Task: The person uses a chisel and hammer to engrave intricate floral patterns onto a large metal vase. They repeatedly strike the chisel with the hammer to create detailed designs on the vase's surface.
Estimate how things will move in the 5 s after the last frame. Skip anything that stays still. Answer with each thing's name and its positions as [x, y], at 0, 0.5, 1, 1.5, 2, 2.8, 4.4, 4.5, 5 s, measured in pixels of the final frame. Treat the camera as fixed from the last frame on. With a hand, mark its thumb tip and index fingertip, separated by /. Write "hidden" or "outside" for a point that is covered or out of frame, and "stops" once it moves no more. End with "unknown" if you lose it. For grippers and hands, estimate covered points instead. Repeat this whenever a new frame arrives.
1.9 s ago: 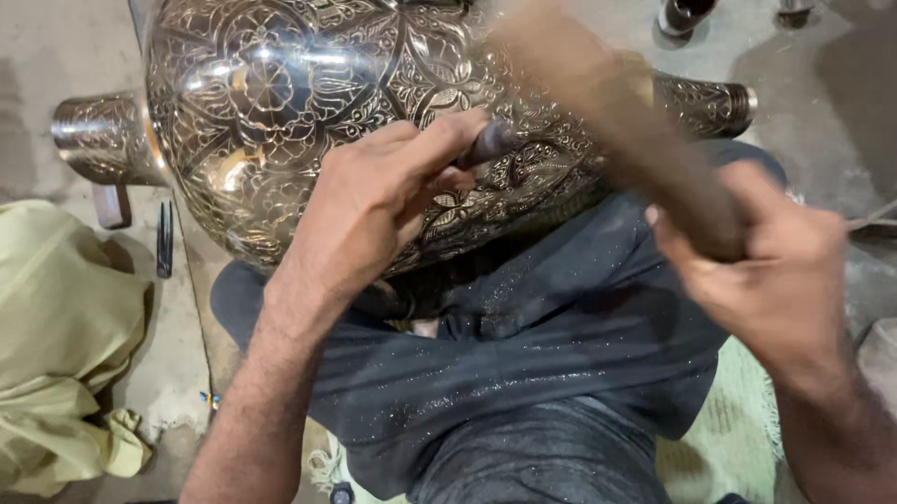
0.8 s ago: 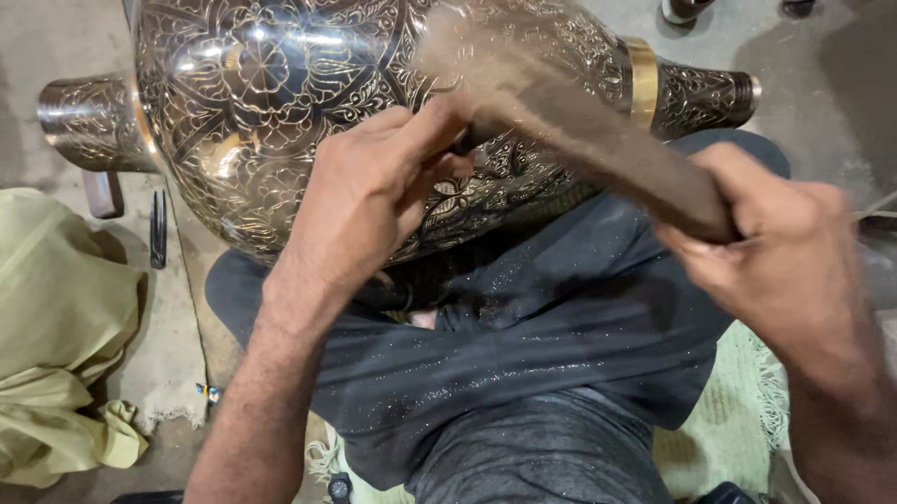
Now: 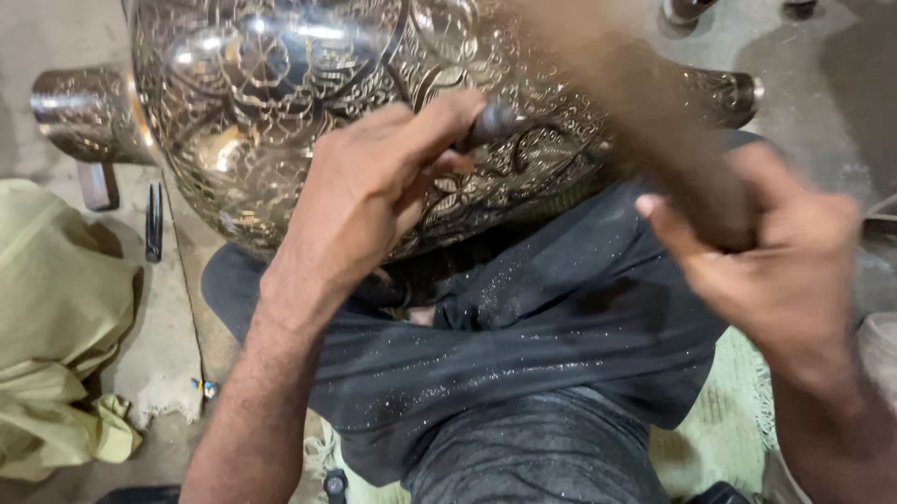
dark steel chisel: [474, 133] [471, 136] [464, 129] [451, 135] [450, 147] [426, 155] [469, 142] [470, 142] [423, 102]
flat wooden hammer stick: [645, 119] [802, 104] [834, 110] [686, 107] [698, 112] [557, 139] [777, 139] [601, 129] [619, 126]
left hand: [451, 161]/[478, 108] [465, 165]/[474, 106] [430, 160]/[467, 101] [442, 157]/[454, 106] [439, 173]/[445, 134] [425, 166]/[431, 141] [433, 170]/[464, 115] [435, 173]/[460, 122] [432, 132]/[433, 86]
right hand: [649, 215]/[677, 210] [647, 192]/[672, 171] [672, 196]/[700, 172] [673, 202]/[696, 157] [650, 206]/[679, 182] [671, 208]/[699, 175] [712, 224]/[680, 220] [713, 207]/[685, 208] [639, 223]/[674, 196]

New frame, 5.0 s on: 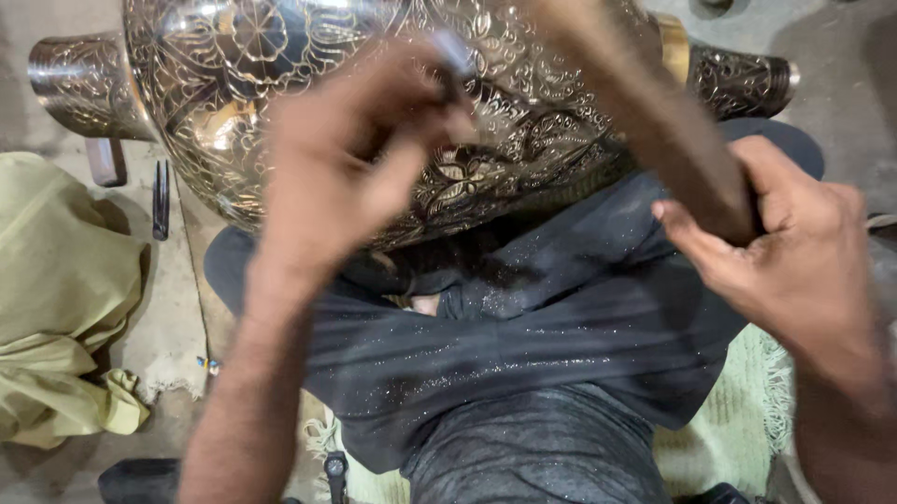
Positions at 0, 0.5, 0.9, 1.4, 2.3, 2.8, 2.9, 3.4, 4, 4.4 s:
dark steel chisel: [448, 77] [555, 179] [550, 185] [551, 200] [571, 72] [543, 135] [548, 132] [552, 129] [554, 127] [548, 137]
flat wooden hammer stick: [652, 112] [601, 189] [606, 194] [737, 266] [672, 166] [635, 164] [625, 166] [765, 187] [786, 242] [784, 240]
left hand: [456, 110]/[460, 58] [534, 167]/[578, 162] [526, 174]/[580, 163] [536, 179]/[587, 172] [538, 109]/[574, 42] [525, 134]/[562, 107] [525, 134]/[558, 108] [531, 141]/[554, 108] [532, 142]/[557, 111] [527, 148]/[555, 115]
right hand: [668, 216]/[708, 188] [576, 285]/[582, 255] [569, 280]/[578, 263] [587, 263]/[614, 272] [598, 283]/[634, 245] [626, 262]/[654, 238] [634, 252]/[659, 223] [650, 250]/[674, 238] [665, 248]/[692, 248] [662, 235]/[699, 233]

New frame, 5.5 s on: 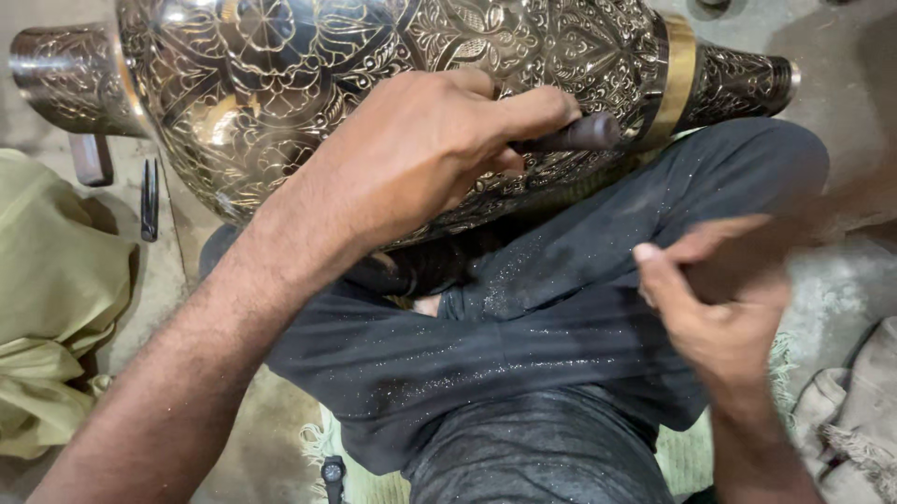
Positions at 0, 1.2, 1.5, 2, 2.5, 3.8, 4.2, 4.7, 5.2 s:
dark steel chisel: [556, 139] [539, 141] [544, 137] [532, 128] [533, 121] [521, 128] [522, 117] [521, 124] [387, 150]
flat wooden hammer stick: [792, 224] [805, 147] hidden [657, 111] [725, 75] [655, 90] [644, 95] hidden [726, 101]
left hand: [528, 154]/[557, 121] [508, 131]/[552, 113] [513, 158]/[544, 121] [510, 146]/[543, 109] [505, 134]/[535, 108] [490, 138]/[517, 108] [506, 144]/[524, 92] [500, 148]/[526, 102] [419, 138]/[370, 107]
right hand: [656, 251]/[698, 247] [658, 237]/[683, 247] [676, 238]/[725, 236] [649, 246]/[679, 227] [667, 230]/[699, 219] [656, 213]/[689, 187] [672, 222]/[686, 184] [717, 199]/[766, 191] [668, 233]/[698, 210]

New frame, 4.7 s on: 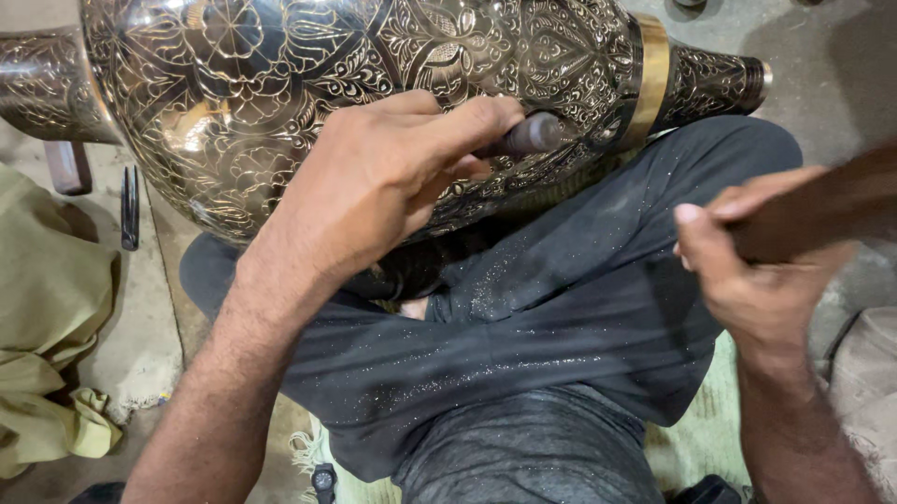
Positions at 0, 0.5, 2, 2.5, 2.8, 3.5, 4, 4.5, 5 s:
large engraved metal vase: [357, 67] [357, 67] [357, 67] [357, 67] [357, 67] [360, 76] [387, 86] [393, 58] [389, 75]
dark steel chisel: [507, 140] [379, 164] [396, 213] [115, 272] [173, 332] [54, 145] [38, 137] [20, 129] [3, 146]
flat wooden hammer stick: [820, 207] [685, 127] [480, 178] [638, 102] [615, 398] [529, 406] [529, 406] hidden hidden
left hand: [488, 162]/[512, 119] [410, 153]/[363, 123] [416, 183]/[404, 174] [165, 256]/[97, 256] [199, 332]/[161, 316] outside/[10, 88] outside/[24, 109] outside/[8, 78] outside/[44, 106]
right hand: [695, 211]/[740, 204] [652, 242]/[680, 221] [670, 185]/[670, 143] [705, 222]/[720, 179] [686, 395]/[657, 349] [778, 64]/[742, 76] outside/[788, 46] outside/[774, 40] outside/[770, 18]

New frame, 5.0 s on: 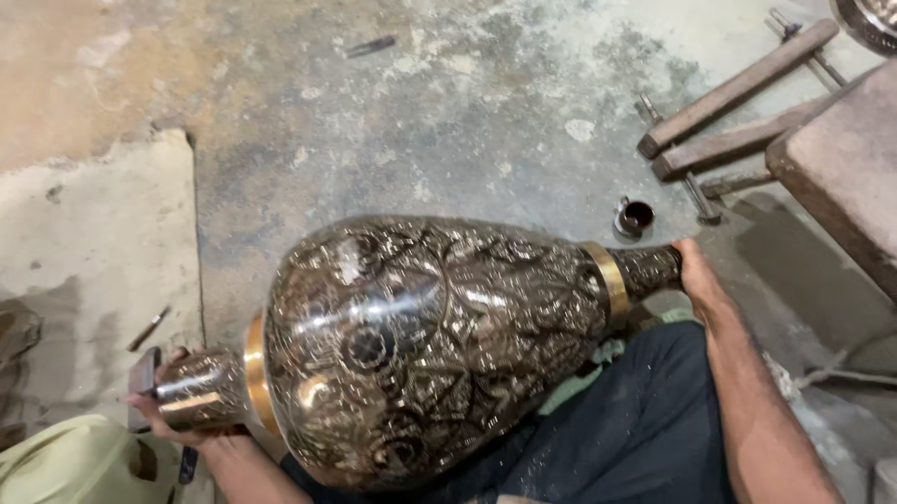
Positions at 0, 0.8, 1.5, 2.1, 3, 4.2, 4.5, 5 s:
dark steel chisel: [162, 406] [158, 444] [511, 338] [531, 340] [528, 343] [530, 342] [530, 348] [531, 350]
flat wooden hammer stick: hidden outside [703, 451] [648, 401] [690, 387] [708, 398] [639, 396] [713, 395]
left hand: [126, 400]/[174, 366] [180, 454]/[156, 437] [520, 350]/[532, 319] [512, 351]/[544, 328] [514, 359]/[527, 330] stops
right hand: [672, 224]/[649, 242] outside [664, 503]/[652, 477] [649, 431]/[651, 397] [636, 407]/[648, 392] [636, 406]/[649, 404] stops

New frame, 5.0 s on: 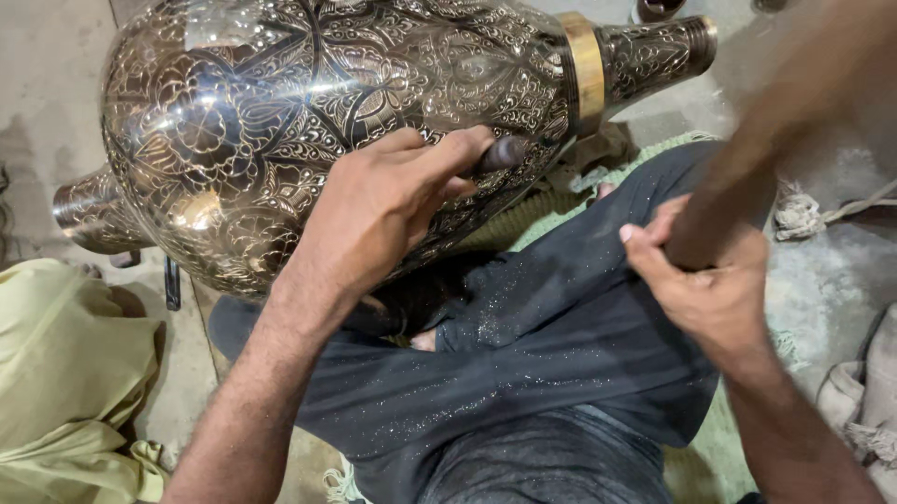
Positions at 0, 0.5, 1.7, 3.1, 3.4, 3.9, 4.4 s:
dark steel chisel: [488, 160] [483, 156] [481, 157] [474, 162] [469, 153] [453, 149] [519, 205]
flat wooden hammer stick: [764, 133] [609, 147] [604, 144] [634, 174] [576, 144] [562, 160] [551, 228]
left hand: [460, 178]/[487, 132] [449, 181]/[485, 133] [461, 180]/[482, 132] [456, 183]/[472, 140] [451, 174]/[471, 144] [443, 172]/[465, 128] [498, 189]/[542, 190]
right hand: [633, 242]/[660, 233] [627, 231]/[653, 224] [628, 231]/[654, 231] [621, 247]/[644, 227] [630, 228]/[659, 217] [596, 257]/[614, 238] [536, 311]/[543, 307]

